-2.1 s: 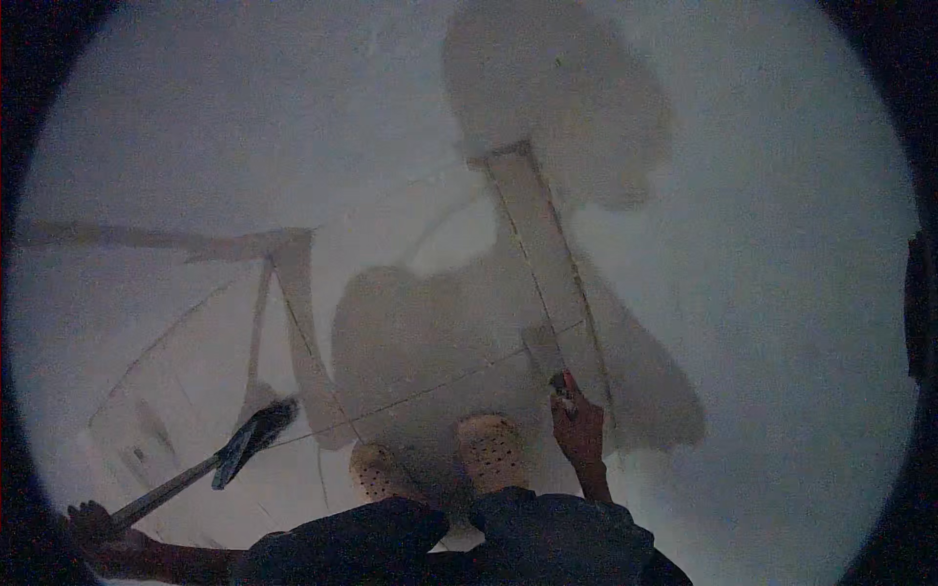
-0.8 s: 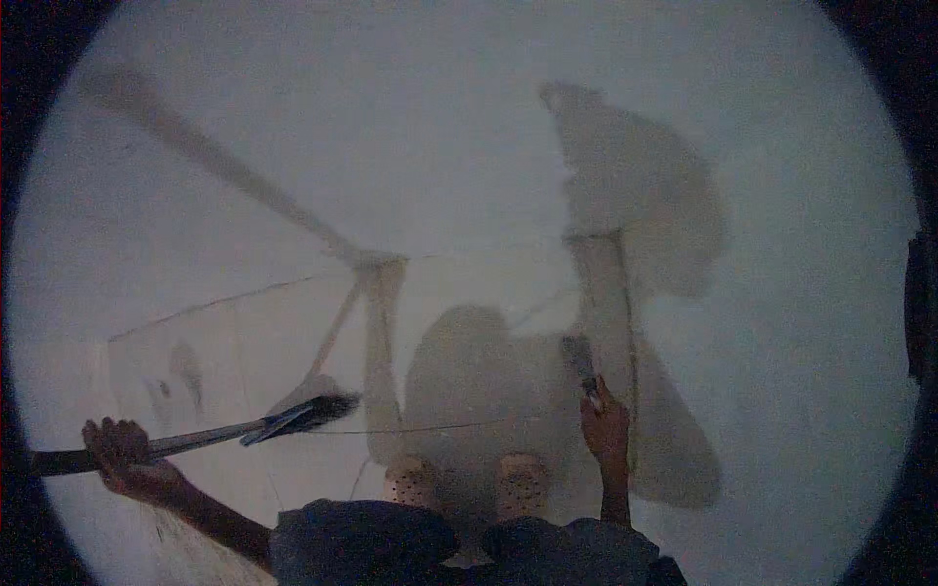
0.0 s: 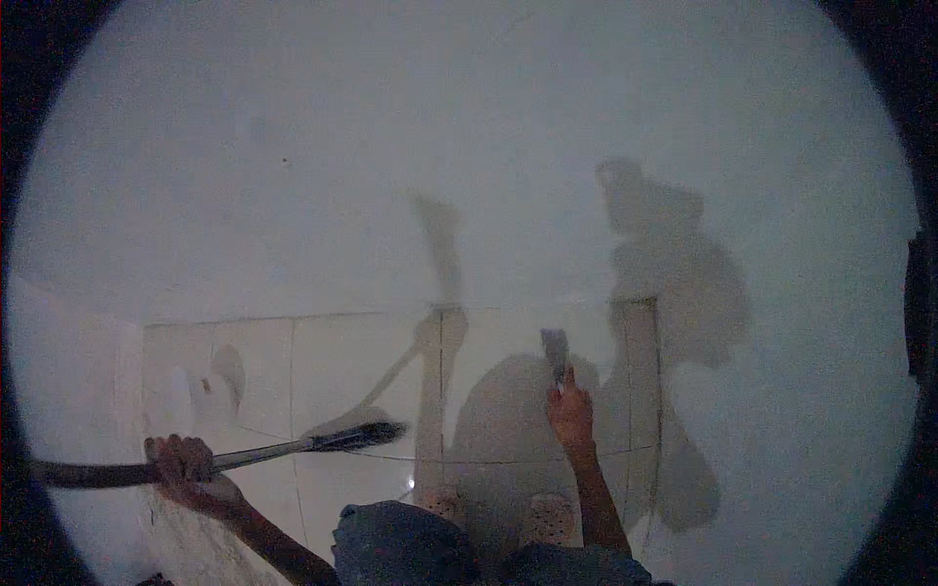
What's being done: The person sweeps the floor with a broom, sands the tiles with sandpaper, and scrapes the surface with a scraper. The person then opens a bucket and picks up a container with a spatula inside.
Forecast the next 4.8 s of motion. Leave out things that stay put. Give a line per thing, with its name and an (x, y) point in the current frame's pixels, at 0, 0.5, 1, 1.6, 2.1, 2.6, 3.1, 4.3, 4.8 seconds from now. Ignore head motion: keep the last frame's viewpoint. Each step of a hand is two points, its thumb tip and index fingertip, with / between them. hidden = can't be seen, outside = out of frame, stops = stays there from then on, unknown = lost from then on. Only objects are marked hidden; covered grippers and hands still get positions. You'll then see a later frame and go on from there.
long-handled broom: (234, 460) (212, 408) (305, 484) outside outside outside outside outside outside
metal scraper with dark handle: (557, 362) (571, 421) hidden hidden hidden outside outside outside outside
left hand: (154, 447)/(165, 453) (174, 379)/(175, 396) (178, 506)/(182, 500) unknown
right hand: (552, 395)/(571, 373) (578, 452)/(593, 435) unknown

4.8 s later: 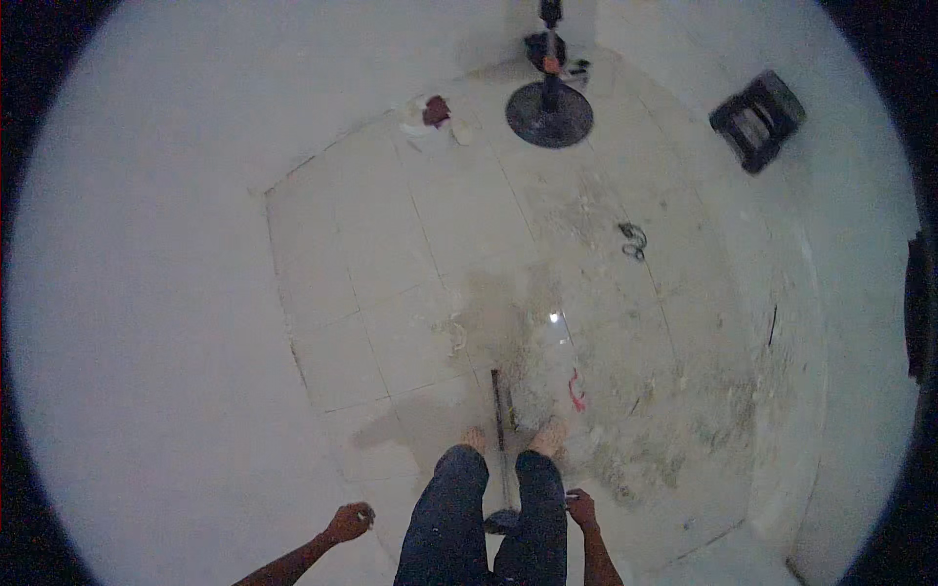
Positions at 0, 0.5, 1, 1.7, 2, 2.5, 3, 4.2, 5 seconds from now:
dark red sandpaper: (435, 111) (435, 111) (435, 111) (442, 108) (443, 113) (436, 119) (436, 133) (508, 177) (481, 145)
clear plastic tray with scoop: (419, 120) (419, 120) (419, 120) (425, 121) (422, 120) (414, 124) (412, 130) (484, 169) (451, 122)
left hand: (371, 521)/(371, 520) (385, 478)/(381, 475) (363, 144)/(363, 148) (417, 137)/(416, 141) (416, 136)/(413, 136) (408, 143)/(405, 144) (403, 151)/(400, 153) (457, 185)/(459, 185) (411, 148)/(405, 140)
right hand: (566, 499)/(567, 496) (589, 349)/(594, 349) (442, 142)/(458, 132) (445, 118)/(454, 124) (445, 123)/(453, 127) (434, 128)/(445, 131) (432, 140)/(443, 142) (507, 180)/(523, 173) (430, 149)/(439, 143)

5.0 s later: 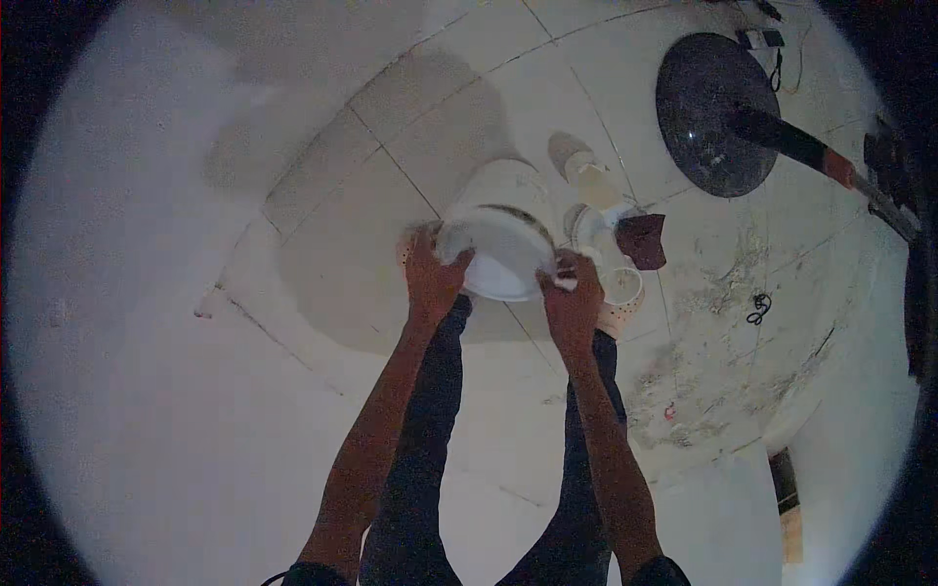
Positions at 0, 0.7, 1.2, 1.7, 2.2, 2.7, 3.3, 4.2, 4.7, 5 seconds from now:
white bucket lid: (495, 256) (528, 262) (519, 270) (537, 344) (604, 297) (604, 297) hidden hidden hidden hidden
white plastic bucket: (503, 201) (503, 201) (503, 201) (541, 223) (518, 230) (495, 263) outside outside (847, 497) hidden
left hand: (473, 251)/(442, 220) (468, 250)/(462, 233) (448, 219)/(466, 219) (465, 207)/(478, 201) (450, 214)/(459, 217) (417, 285)/(435, 277) unknown
right hand: (544, 281)/(563, 258) (563, 265)/(580, 245) (557, 267)/(569, 248) (554, 378)/(555, 370) (597, 298)/(601, 280) (560, 311)/(574, 263) outside unknown

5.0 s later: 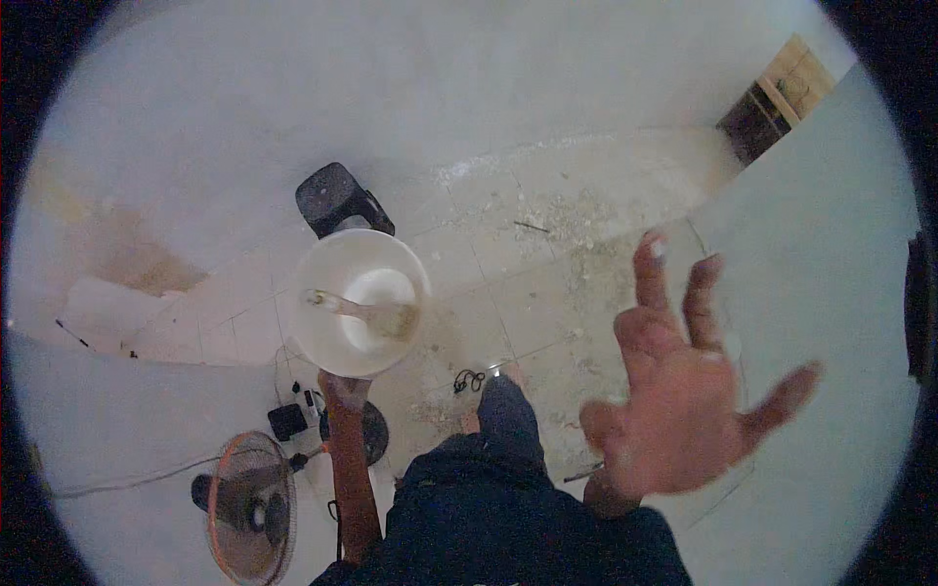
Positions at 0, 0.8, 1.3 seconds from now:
white plastic bucket: (359, 303) (295, 240) (237, 222)
left hand: (320, 364)/(339, 341) (291, 288)/(302, 272) (231, 254)/(248, 248)
right hand: (701, 371)/(658, 307) (522, 99)/(529, 85) (429, 10)/outside

